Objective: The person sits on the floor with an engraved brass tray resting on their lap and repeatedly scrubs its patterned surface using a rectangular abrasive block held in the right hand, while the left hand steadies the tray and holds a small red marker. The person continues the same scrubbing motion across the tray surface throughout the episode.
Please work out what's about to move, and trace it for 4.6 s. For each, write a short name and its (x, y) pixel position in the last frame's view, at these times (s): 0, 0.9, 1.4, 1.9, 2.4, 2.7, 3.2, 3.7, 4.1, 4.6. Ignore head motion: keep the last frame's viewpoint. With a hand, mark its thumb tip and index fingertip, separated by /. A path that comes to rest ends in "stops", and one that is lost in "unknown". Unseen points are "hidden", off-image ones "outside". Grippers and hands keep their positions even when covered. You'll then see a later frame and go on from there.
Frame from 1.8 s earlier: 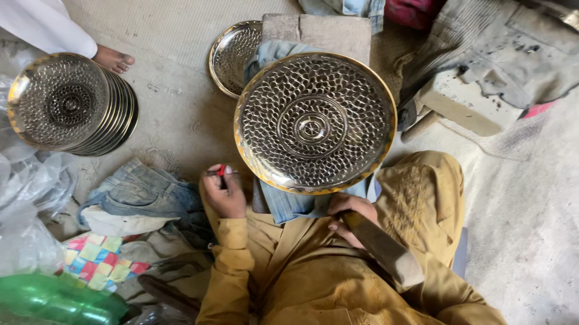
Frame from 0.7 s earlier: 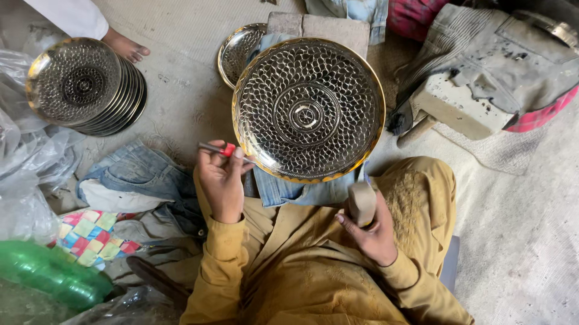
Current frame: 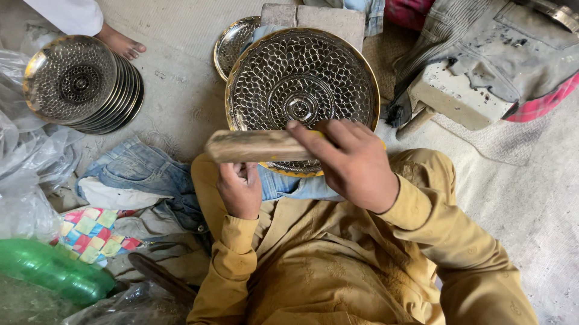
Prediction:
large engraved brass tray: (302, 102) (297, 108) (298, 116) (297, 127) (299, 139) (302, 133) (302, 138) (297, 150) stops
wooden block with yellow tape: (289, 146) (285, 153) (266, 161) (285, 157) (288, 153) (298, 146) (307, 150) (298, 161) (295, 166) (327, 218)
small metal punch with red band: hidden hidden hidden (251, 170) (257, 175) (262, 169) (266, 172) (269, 180) (269, 181) (243, 183)
left hand: (252, 159)/(238, 150) (249, 164)/(241, 159) (255, 166)/(246, 162) (261, 169)/(252, 170) (267, 177)/(260, 173) (272, 173)/(262, 171) (275, 176)/(268, 171) (275, 184)/(270, 179) (275, 186)/(271, 180) (248, 184)/(243, 180)
right hand: (321, 151)/(289, 122) (281, 163)/(253, 139) (279, 166)/(253, 142) (284, 162)/(261, 142) (294, 158)/(280, 141) (303, 149)/(284, 130) (311, 150)/(293, 138) (306, 165)/(288, 147) (303, 169)/(286, 153) (304, 214)/(309, 199)

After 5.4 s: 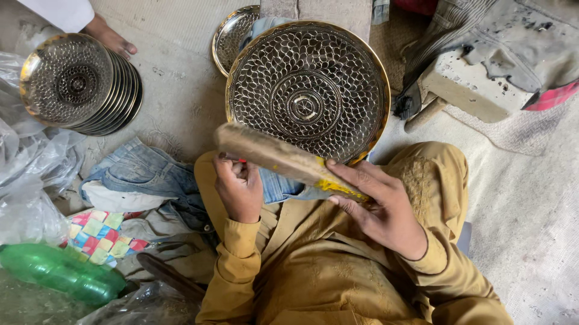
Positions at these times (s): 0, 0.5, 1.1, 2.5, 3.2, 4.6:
wooden block with yellow tape: (294, 163) (280, 168) (273, 169) (286, 130) (299, 118) (323, 138)
small metal punch with red band: (241, 161) hidden hidden (254, 146) (264, 143) (241, 158)
left hand: (253, 156)/(241, 154) (258, 162)/(241, 158) (256, 164)/(243, 161) (268, 150)/(255, 147) (276, 149)/(265, 145) (254, 155)/(241, 155)
right hand: (331, 205)/(331, 163) (310, 201)/(303, 171) (299, 200)/(294, 173) (308, 157)/(317, 140) (320, 135)/(330, 120) (361, 172)/(377, 151)

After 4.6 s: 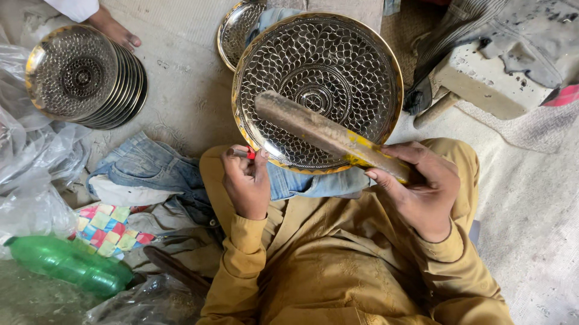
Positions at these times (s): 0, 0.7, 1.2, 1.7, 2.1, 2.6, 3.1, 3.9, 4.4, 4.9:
wooden block with yellow tape: (333, 137) (285, 173) (293, 177) (283, 163) (294, 131) (309, 122) (317, 107) (320, 133) (331, 161) (302, 187)
small metal punch with red band: (250, 154) hidden hidden hidden (259, 143) (267, 138) (274, 137) (268, 137) (220, 132) (246, 154)
left hand: (262, 152)/(250, 151) (268, 159)/(253, 155) (269, 159)/(259, 161) (265, 155)/(252, 145) (272, 145)/(260, 145) (280, 143)/(268, 140) (285, 143)/(276, 137) (276, 140)/(266, 138) (232, 127)/(222, 123) (259, 159)/(247, 152)
right hand: (370, 172)/(387, 151) (330, 207)/(333, 183) (325, 206)/(326, 184) (319, 196)/(321, 175) (321, 159)/(339, 143) (333, 141)/(343, 133) (346, 126)/(358, 119) (351, 154)/(365, 138) (355, 196)/(365, 160) (338, 199)/(325, 161)

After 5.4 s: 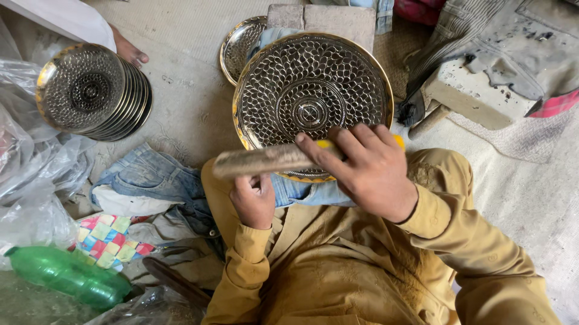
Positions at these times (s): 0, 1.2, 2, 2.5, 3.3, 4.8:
wooden block with yellow tape: (306, 154) (293, 154) (300, 139) (319, 120) (329, 115) (340, 142)
small metal punch with red band: hidden hidden (265, 160) (269, 146) (278, 146) (242, 151)
left hand: (265, 170)/(256, 162) (269, 168)/(260, 162) (276, 161)/(267, 157) (280, 152)/(270, 149) (287, 153)/(281, 146) (253, 151)/(247, 146)
right hand: (330, 159)/(298, 134) (320, 160)/(294, 129) (318, 143)/(298, 113) (330, 123)/(311, 98) (349, 122)/(327, 99) (352, 169)/(351, 141)

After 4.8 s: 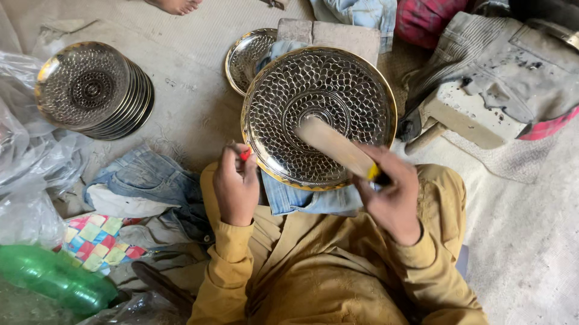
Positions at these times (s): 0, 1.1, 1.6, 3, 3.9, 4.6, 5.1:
wooden block with yellow tape: (342, 150) (313, 168) (296, 172) (297, 165) (310, 142) (316, 134) (325, 147)
small metal punch with red band: (244, 155) (250, 168) hidden hidden (269, 156) (277, 156) (282, 157)
left hand: (255, 156)/(249, 151) (262, 169)/(247, 164) (262, 169)/(247, 157) (271, 166)/(261, 154) (279, 160)/(272, 157) (285, 163)/(279, 156) (289, 165)/(282, 161)
right hand: (353, 177)/(353, 150) (339, 213)/(345, 177) (327, 204)/(322, 180) (317, 195)/(325, 179) (326, 166)/(337, 152) (336, 166)/(346, 158) (344, 162)/(355, 158)

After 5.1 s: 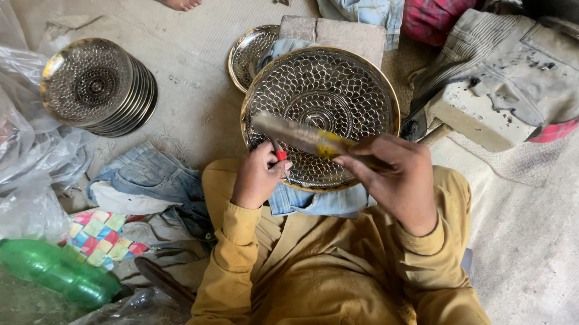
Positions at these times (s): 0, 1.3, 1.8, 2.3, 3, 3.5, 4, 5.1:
wooden block with yellow tape: (321, 143) (317, 138) (291, 175) (296, 180) (286, 159) (308, 151) (312, 128) (319, 123)
small metal punch with red band: (280, 154) (255, 169) hidden hidden hidden (270, 157) (276, 154) (283, 154)
left hand: (288, 162)/(281, 158) (268, 168)/(255, 167) (270, 174)/(257, 167) (271, 175)/(258, 171) (273, 167)/(263, 157) (281, 163)/(270, 158) (284, 161)/(277, 155) (288, 161)/(285, 154)
right hand: (341, 158)/(353, 153) (360, 173)/(377, 154) (332, 207)/(334, 187) (322, 212)/(328, 192) (320, 196)/(328, 179) (329, 172)/(340, 161) (339, 161)/(350, 153) (346, 149)/(358, 140)

